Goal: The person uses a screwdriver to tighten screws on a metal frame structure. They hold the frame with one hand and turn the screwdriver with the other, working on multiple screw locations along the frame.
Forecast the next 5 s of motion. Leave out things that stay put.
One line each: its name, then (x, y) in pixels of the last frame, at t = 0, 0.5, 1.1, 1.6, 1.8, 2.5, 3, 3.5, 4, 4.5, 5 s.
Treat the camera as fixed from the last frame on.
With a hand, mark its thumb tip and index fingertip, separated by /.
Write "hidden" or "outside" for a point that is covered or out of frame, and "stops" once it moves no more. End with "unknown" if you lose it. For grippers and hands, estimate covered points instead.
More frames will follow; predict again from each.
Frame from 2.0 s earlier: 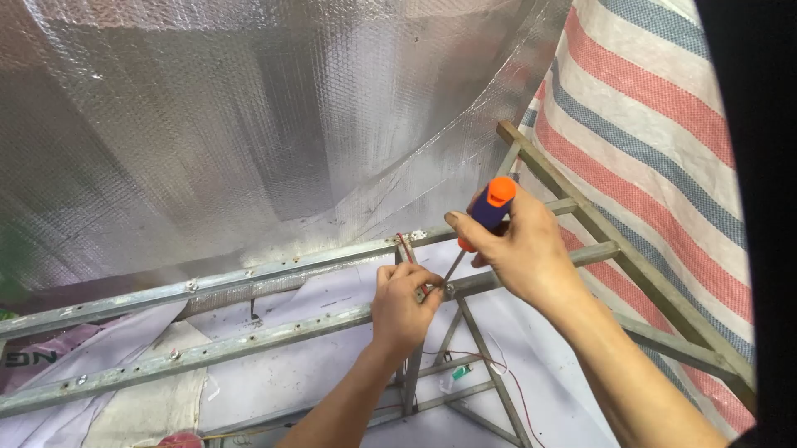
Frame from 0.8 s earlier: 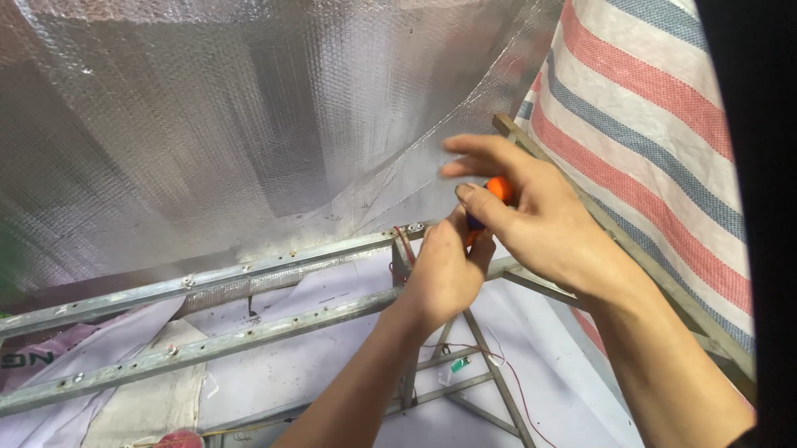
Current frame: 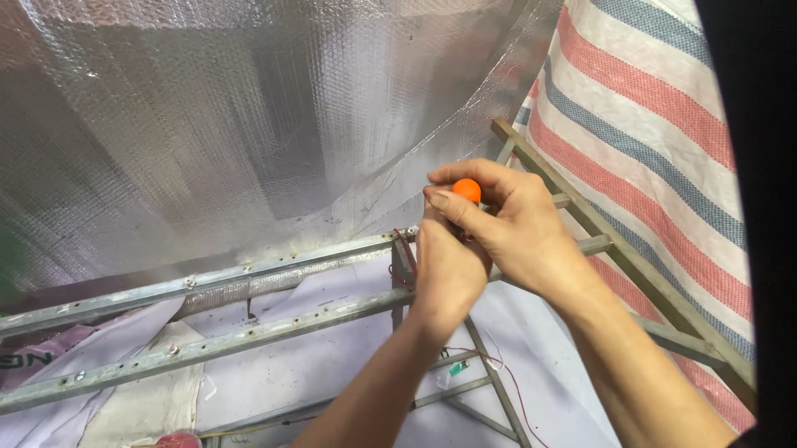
orange and blue screwdriver: (461, 217) (477, 218) (479, 217) (463, 216) (470, 213) (478, 222) (472, 226) (473, 215) (479, 214) (472, 220) (468, 216)
left hand: (483, 214)/(475, 199) (496, 225)/(494, 194) (499, 220)/(488, 188) (486, 229)/(488, 218) (490, 234)/(487, 214) (480, 247)/(489, 250) (483, 226)/(480, 195) (486, 230)/(495, 229) (493, 230)/(492, 239) (482, 244)/(483, 247) (475, 233)/(471, 242)
right hand: (437, 206)/(429, 181) (451, 208)/(459, 205) (475, 218)/(452, 176) (462, 228)/(445, 190) (448, 217)/(472, 197) (476, 230)/(447, 186) (450, 231)/(439, 190) (450, 223)/(469, 209) (463, 205)/(462, 200) (454, 231)/(464, 216) (458, 224)/(474, 204)

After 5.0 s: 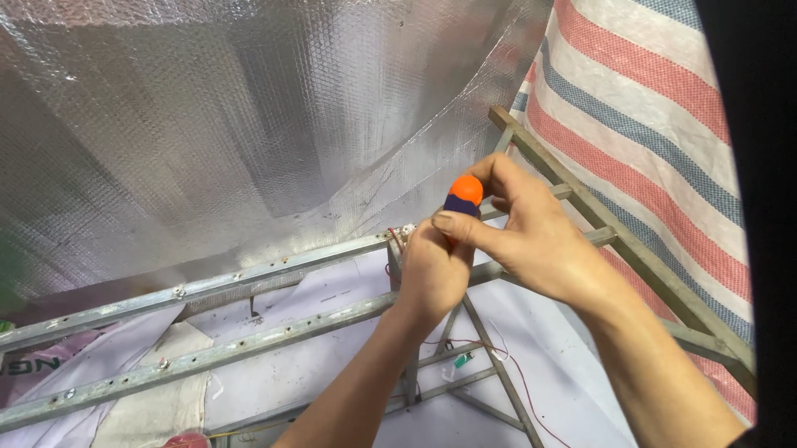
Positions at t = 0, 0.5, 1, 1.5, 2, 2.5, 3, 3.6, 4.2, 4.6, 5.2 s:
orange and blue screwdriver: (458, 217) (469, 212) (462, 211) (471, 217) (472, 215) (478, 216) (464, 212) (442, 203) (463, 204) (449, 209) (461, 210)
left hand: (466, 233)/(463, 242) (475, 234)/(471, 233) (470, 229)/(468, 231) (479, 237)/(474, 243) (477, 238)/(478, 235) (475, 250)/(483, 248) (470, 240)/(480, 245) (445, 236)/(447, 227) (472, 232)/(456, 216) (458, 235)/(452, 242) (477, 235)/(454, 225)
right hand: (446, 226)/(462, 205) (450, 209)/(475, 198) (447, 215)/(473, 193) (455, 208)/(450, 199) (457, 223)/(456, 187) (470, 224)/(450, 170) (458, 235)/(440, 181) (478, 215)/(452, 164) (449, 210)/(442, 186) (451, 215)/(444, 190) (452, 205)/(468, 190)

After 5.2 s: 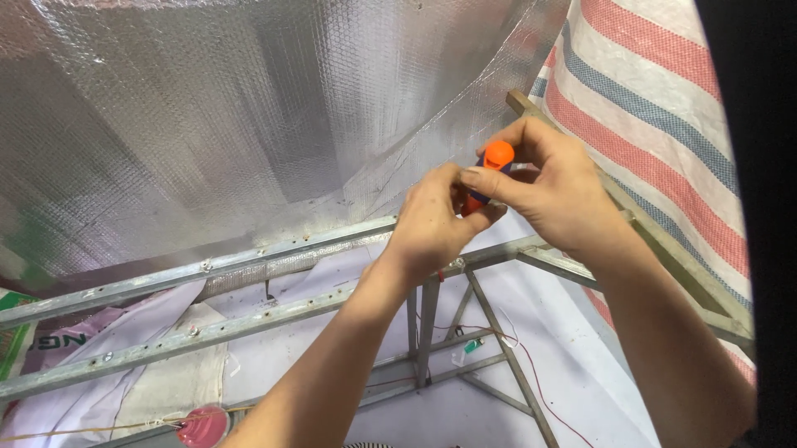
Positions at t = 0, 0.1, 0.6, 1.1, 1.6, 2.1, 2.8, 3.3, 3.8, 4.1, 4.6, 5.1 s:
left hand: (496, 212)/(473, 201) (496, 214)/(470, 207) (491, 203)/(471, 202) (487, 212)/(477, 210) (480, 210)/(475, 208) (473, 216)/(477, 213) (475, 222)/(480, 218) (475, 207)/(481, 205) (480, 202)/(482, 202) (473, 205)/(478, 195) (477, 201)/(478, 196) (483, 202)/(480, 216)
right hand: (473, 179)/(489, 164) (475, 182)/(483, 161) (488, 181)/(482, 121) (486, 181)/(478, 131) (488, 187)/(475, 127) (487, 190)/(474, 128) (482, 196)/(463, 146) (491, 181)/(471, 136) (482, 186)/(462, 153) (480, 193)/(476, 128) (487, 189)/(471, 131) (478, 182)/(462, 144)

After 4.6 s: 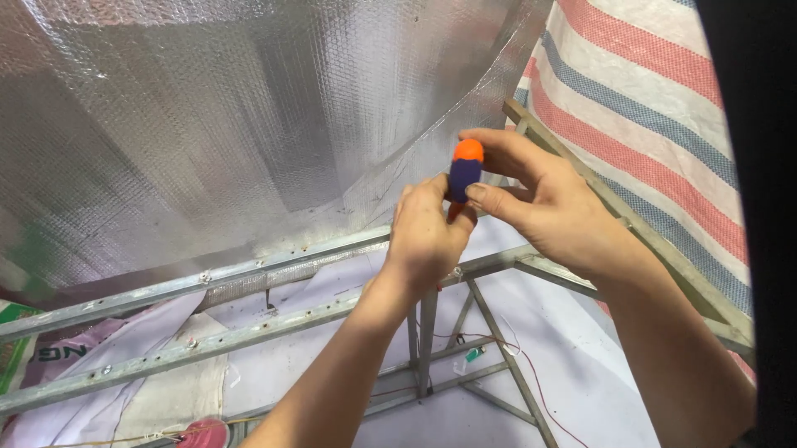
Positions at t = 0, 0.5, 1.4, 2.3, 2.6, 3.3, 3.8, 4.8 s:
left hand: (467, 210)/(468, 206) (473, 211)/(470, 225) (473, 218)/(476, 233) (472, 220)/(472, 233) (469, 221)/(467, 230) (467, 222)/(466, 230) (471, 226)/(478, 228) (480, 219)/(487, 226)
right hand: (475, 199)/(458, 143) (467, 193)/(450, 155) (463, 192)/(443, 154) (462, 193)/(441, 155) (453, 196)/(456, 159) (452, 200)/(449, 174) (451, 201)/(459, 182) (458, 207)/(444, 153)

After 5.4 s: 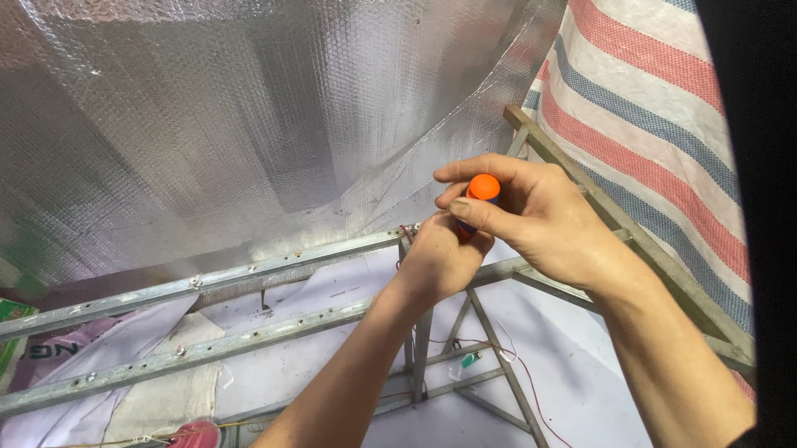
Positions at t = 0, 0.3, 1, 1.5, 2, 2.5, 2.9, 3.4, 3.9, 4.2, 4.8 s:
orange and blue screwdriver: (472, 212) (475, 214) (467, 210) (474, 211) (452, 224) (448, 223) (467, 217) (480, 216) (487, 216) (492, 215) (478, 211)
left hand: (483, 238)/(488, 239) (478, 245)/(485, 244) (477, 239)/(474, 248) (482, 253)/(473, 251) (453, 268)/(459, 249) (453, 253)/(461, 268) (462, 259)/(465, 265) (466, 260)/(474, 259) (458, 248)/(480, 250) (472, 259)/(480, 247) (470, 251)/(481, 235)
right hand: (460, 210)/(440, 179) (472, 214)/(444, 156) (463, 215)/(465, 179) (451, 197)/(453, 187) (418, 225)/(434, 193) (417, 227)/(417, 193) (445, 227)/(435, 165) (469, 225)/(457, 175) (469, 220)/(464, 176) (464, 221)/(476, 183) (470, 227)/(476, 184)

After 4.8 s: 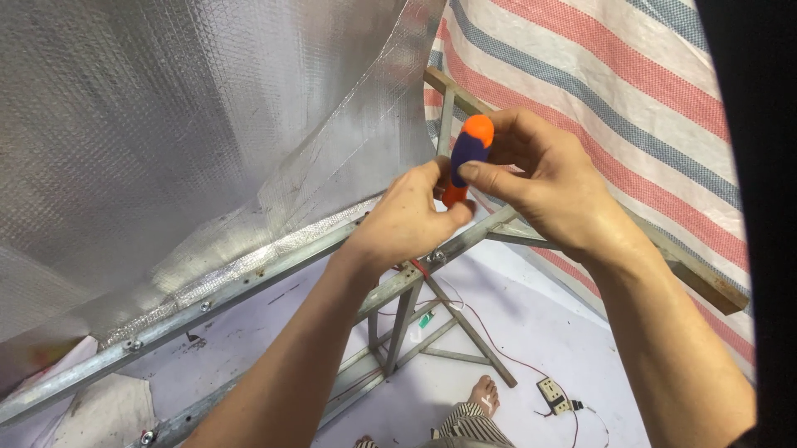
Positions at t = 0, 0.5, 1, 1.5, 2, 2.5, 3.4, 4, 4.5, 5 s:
orange and blue screwdriver: (464, 167) (471, 165) (480, 168) (472, 164) (469, 163) (474, 168) (475, 170) (481, 164) (477, 162) (483, 168)
left hand: (461, 208)/(460, 192) (474, 202)/(453, 184) (479, 213)/(464, 193) (461, 207)/(463, 192) (459, 207)/(466, 200) (464, 212)/(465, 204) (485, 210)/(457, 193) (466, 210)/(468, 197) (457, 206)/(472, 196) (458, 211)/(465, 207)
right hand: (471, 181)/(464, 138) (466, 179)/(466, 138) (470, 176)/(484, 150) (470, 187)/(467, 122) (477, 180)/(466, 129) (474, 180)/(467, 137) (469, 183)/(472, 152) (476, 181)/(470, 123) (486, 176)/(478, 121) (475, 179)/(465, 132)

